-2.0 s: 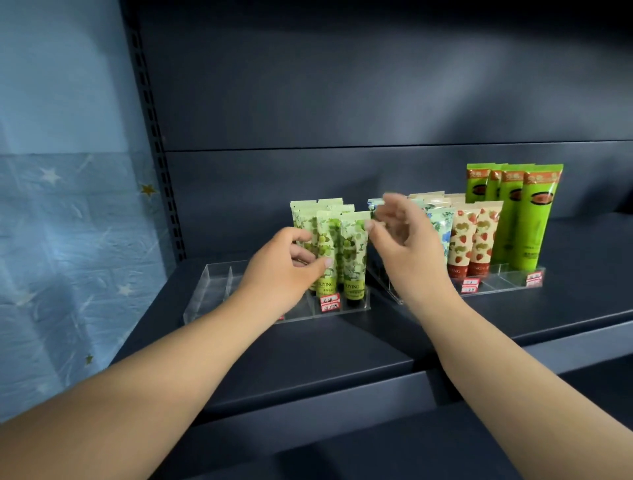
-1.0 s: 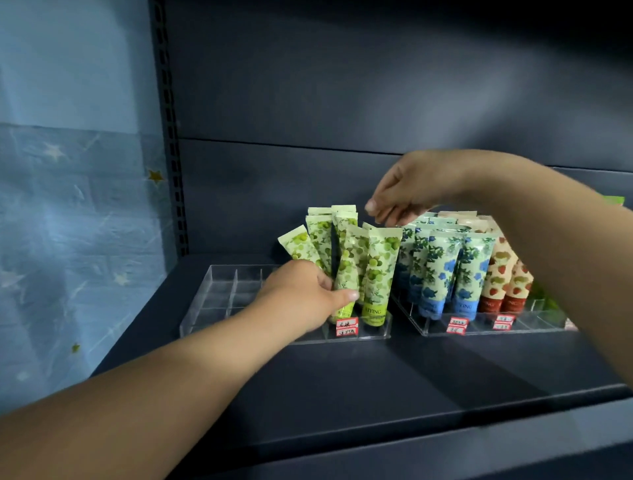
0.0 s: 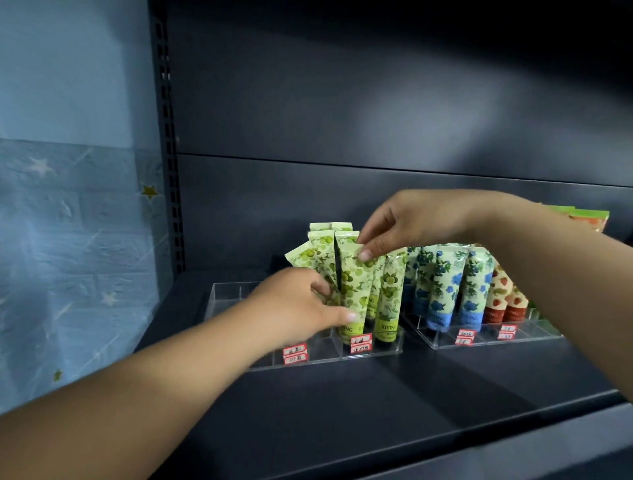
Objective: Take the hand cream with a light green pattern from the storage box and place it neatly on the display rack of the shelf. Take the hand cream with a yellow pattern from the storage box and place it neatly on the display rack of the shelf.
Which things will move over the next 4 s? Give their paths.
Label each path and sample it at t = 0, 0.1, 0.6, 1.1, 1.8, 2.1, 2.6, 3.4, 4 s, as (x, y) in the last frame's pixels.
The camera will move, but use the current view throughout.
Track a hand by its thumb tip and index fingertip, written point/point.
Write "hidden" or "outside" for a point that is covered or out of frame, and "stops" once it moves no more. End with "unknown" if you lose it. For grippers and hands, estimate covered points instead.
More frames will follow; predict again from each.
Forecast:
light green patterned hand cream tube: (310, 264) (310, 264) (317, 281) (323, 275) (316, 283) (317, 276) stops
left hand: (361, 310)/(336, 289) (338, 301)/(320, 279) (303, 249)/(295, 256) (312, 247)/(309, 245) (296, 259)/(289, 249) (445, 478)/(411, 432) outside outside outside
right hand: (349, 258)/(347, 258) (347, 256)/(345, 259) (369, 195)/(372, 214) (421, 199)/(422, 223) (451, 315)/(457, 333) (478, 431)/(477, 401) outside outside outside

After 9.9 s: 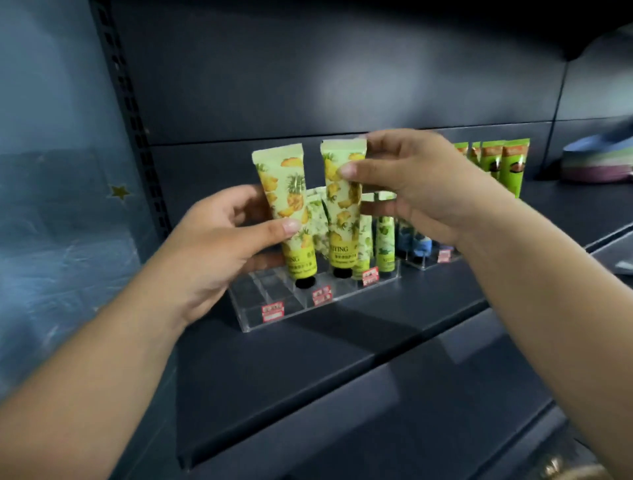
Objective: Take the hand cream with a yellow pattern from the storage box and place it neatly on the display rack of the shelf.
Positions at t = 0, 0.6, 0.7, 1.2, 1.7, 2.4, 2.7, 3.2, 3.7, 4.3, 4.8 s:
yellow pineapple hand cream tube: (290, 213) (277, 215) (236, 216) (206, 212) (211, 216) (274, 217) (275, 219) (274, 230) (280, 229) stops
yellow pineapple hand cream tube: (343, 206) (432, 190) (385, 179) (268, 210) (258, 225) (302, 214) (303, 221) (303, 224) (304, 222) (309, 214) (309, 214)
left hand: (297, 227)/(301, 194) (278, 218)/(274, 199) (245, 218)/(234, 197) (217, 213)/(206, 196) (222, 217)/(213, 200) (283, 219)/(278, 202) (285, 221)/(278, 203) (283, 234)/(277, 212) (289, 236)/(281, 217) (289, 182)/(285, 153) outside/(594, 314)
right hand: (335, 169)/(343, 157) (397, 149)/(409, 132) (359, 145)/(365, 129) (256, 191)/(259, 185) (248, 206)/(248, 200) (292, 194)/(290, 189) (296, 199)/(294, 194) (295, 198)/(292, 194) (298, 193)/(297, 192) (353, 138)/(351, 145) outside/(628, 300)

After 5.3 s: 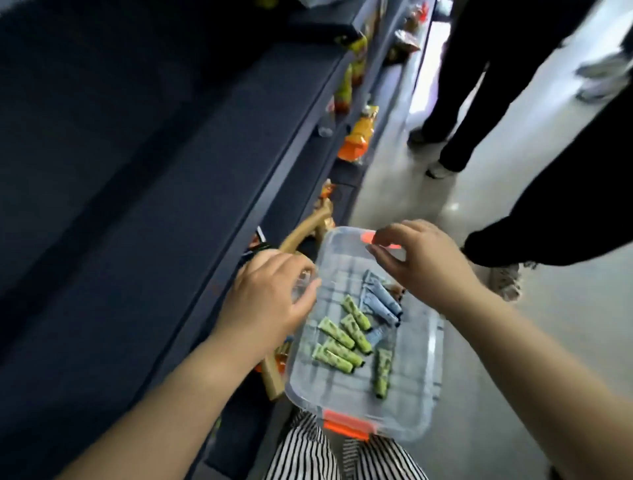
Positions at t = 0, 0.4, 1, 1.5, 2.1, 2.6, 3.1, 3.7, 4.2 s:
yellow pineapple hand cream tube: (332, 358) (332, 358) (332, 358) (334, 360) (340, 348) (324, 277) outside hidden hidden
yellow pineapple hand cream tube: (383, 372) (383, 372) (376, 363) (381, 359) (382, 347) (364, 285) (51, 312) hidden hidden
left hand: (316, 279)/(308, 272) (337, 352)/(335, 347) (344, 362)/(342, 364) (337, 355)/(332, 372) (346, 342)/(339, 348) (330, 263)/(328, 267) outside unknown
right hand: (367, 248)/(373, 251) (391, 337)/(392, 342) (371, 370)/(376, 375) (372, 347)/(379, 356) (375, 331)/(376, 338) (357, 270)/(357, 277) (35, 258)/(4, 236) unknown

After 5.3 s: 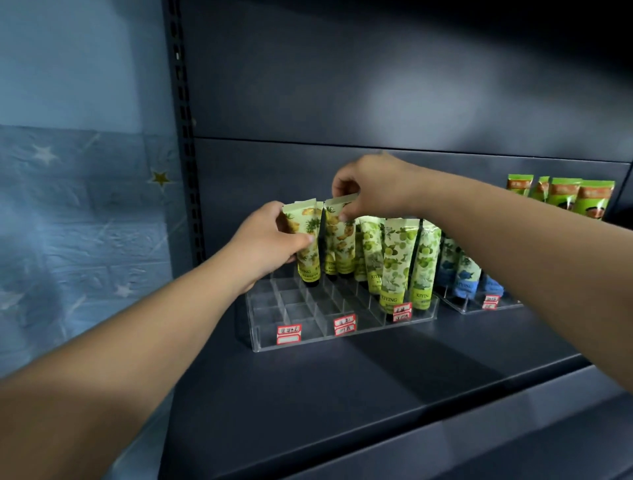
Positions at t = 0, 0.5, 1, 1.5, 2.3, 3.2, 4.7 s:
yellow pineapple hand cream tube: (306, 242) (315, 248) (315, 248) (316, 248) (328, 247) stops
yellow pineapple hand cream tube: (342, 236) (341, 246) (344, 246) (344, 246) (358, 244) stops
left hand: (315, 234)/(306, 218) (328, 238)/(317, 220) (325, 250)/(316, 231) (322, 252)/(306, 227) outside/(586, 388) outside outside
right hand: (332, 218)/(332, 204) (333, 220)/(330, 207) (341, 217)/(337, 209) (341, 215)/(335, 207) outside/(619, 317) outside outside

